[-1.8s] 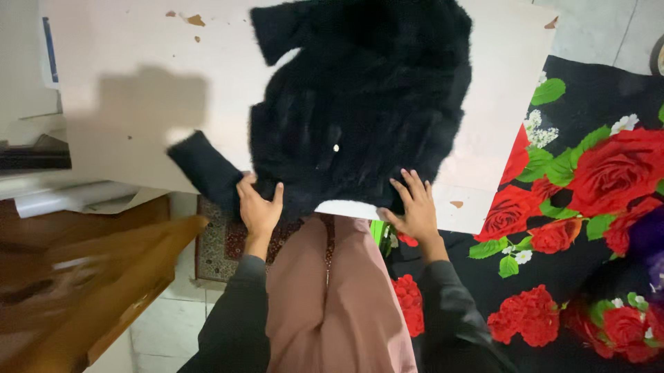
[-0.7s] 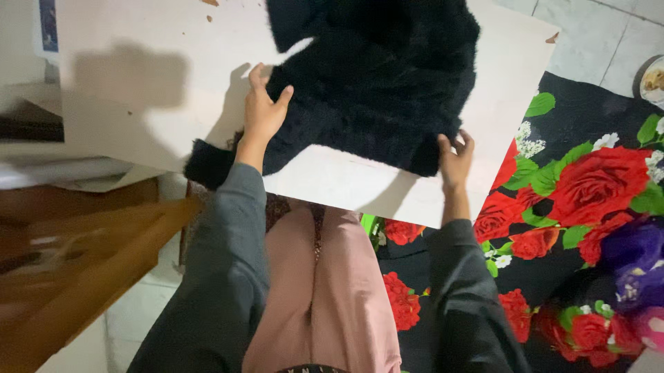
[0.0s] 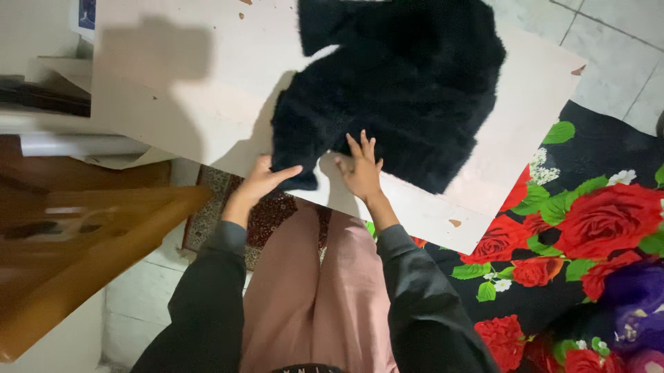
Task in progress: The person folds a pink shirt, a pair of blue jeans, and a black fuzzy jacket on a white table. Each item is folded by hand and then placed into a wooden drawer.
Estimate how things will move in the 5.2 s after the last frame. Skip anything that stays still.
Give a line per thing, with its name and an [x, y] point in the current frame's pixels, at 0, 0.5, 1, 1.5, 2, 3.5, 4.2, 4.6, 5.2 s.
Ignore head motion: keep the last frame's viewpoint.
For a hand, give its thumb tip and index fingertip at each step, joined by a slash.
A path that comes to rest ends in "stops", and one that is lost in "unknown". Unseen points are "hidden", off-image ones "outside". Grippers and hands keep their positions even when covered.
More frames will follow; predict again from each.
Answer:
black fuzzy jacket: [394, 93] [408, 98] [390, 96] [390, 93] [398, 91] [402, 121] [401, 116] [409, 109] [394, 122]
left hand: [296, 170]/[286, 162] [373, 117]/[391, 112] [392, 163]/[394, 171] [332, 142]/[311, 133] [370, 145]/[366, 113] [309, 165]/[291, 135] [382, 51]/[364, 45] [385, 117]/[396, 107] [329, 104]/[334, 77]
right hand: [336, 161]/[348, 136] [442, 180]/[440, 161] [500, 174]/[503, 167] [502, 173]/[510, 170] [434, 142]/[434, 141] [435, 205]/[462, 205] [461, 95]/[488, 76] [426, 92]/[441, 82] [485, 77]/[485, 74]

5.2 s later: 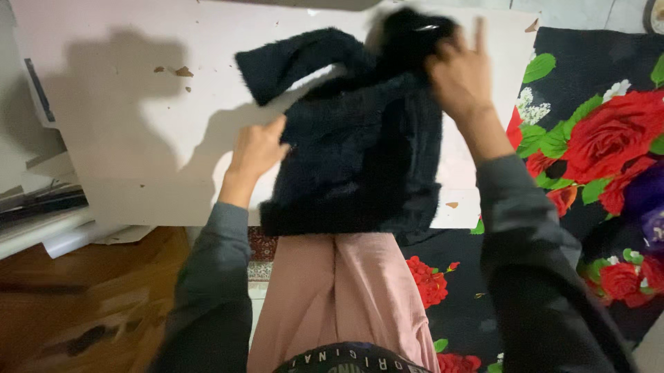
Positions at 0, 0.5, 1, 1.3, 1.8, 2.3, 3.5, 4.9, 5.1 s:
black fuzzy jacket: [358, 140] [355, 155] [354, 146] [356, 143] [349, 139] [357, 133] [366, 132] stops
left hand: [290, 142]/[285, 116] [275, 151]/[276, 144] [292, 98]/[286, 94] [326, 100]/[301, 88] [305, 59]/[299, 56] [305, 55]/[280, 35] [336, 165]/[324, 146] [337, 48]/[308, 47] [324, 59]/[305, 43]
right hand: [434, 68]/[433, 64] [409, 209]/[403, 199] [446, 87]/[457, 86] [438, 87]/[467, 86] [433, 104]/[439, 101] [484, 74]/[486, 83] [461, 150]/[459, 152] [450, 89]/[466, 53] [459, 85]/[459, 74]

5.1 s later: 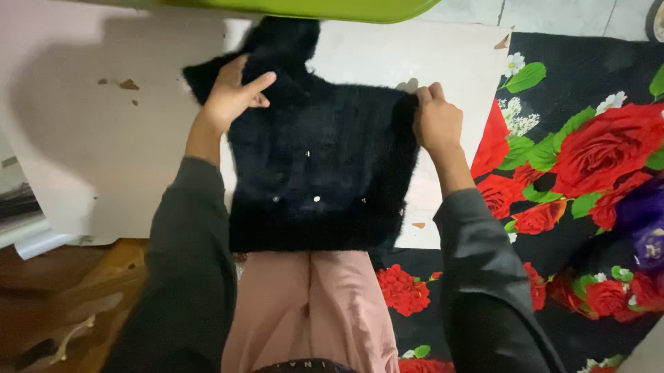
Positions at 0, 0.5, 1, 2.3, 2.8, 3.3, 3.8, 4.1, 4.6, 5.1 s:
black fuzzy jacket: [320, 153] [313, 187] [309, 188] [332, 193] [336, 193] [337, 193] [336, 189] stops
left hand: [270, 79]/[258, 60] [251, 197]/[236, 179] [255, 195]/[241, 178] [261, 188]/[264, 156] [292, 140]/[288, 127] [322, 183]/[326, 159] [330, 195]/[334, 159] [329, 193]/[332, 157] [329, 191]/[331, 154] [332, 187]/[332, 149]
right hand: [421, 105]/[420, 94] [402, 211]/[401, 205] [329, 147]/[335, 142] [468, 210]/[457, 191] [535, 245]/[498, 256] [566, 216]/[519, 219] [462, 184]/[480, 190] [469, 177]/[478, 176] [388, 180]/[389, 173] [411, 187]/[429, 192]

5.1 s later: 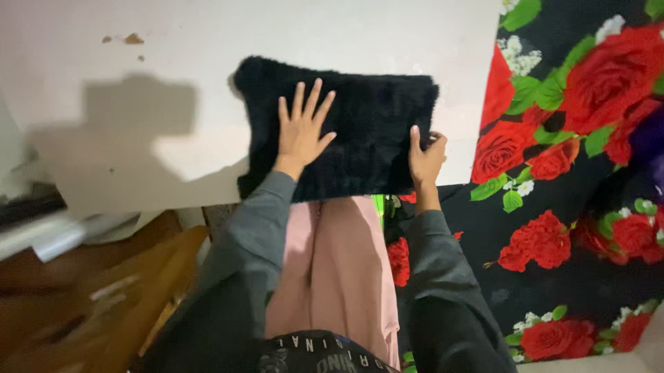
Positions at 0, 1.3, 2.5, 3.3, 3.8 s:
black fuzzy jacket: [337, 133] [395, 123] [336, 121] [334, 133] [347, 114]
left hand: [335, 133]/[333, 90] [459, 196]/[426, 163] [321, 165]/[311, 171] [302, 163]/[291, 164] [326, 156]/[295, 175]
right hand: [414, 129]/[431, 135] [476, 123]/[493, 111] [355, 49]/[343, 39] [365, 80]/[362, 64] [377, 65]/[404, 43]

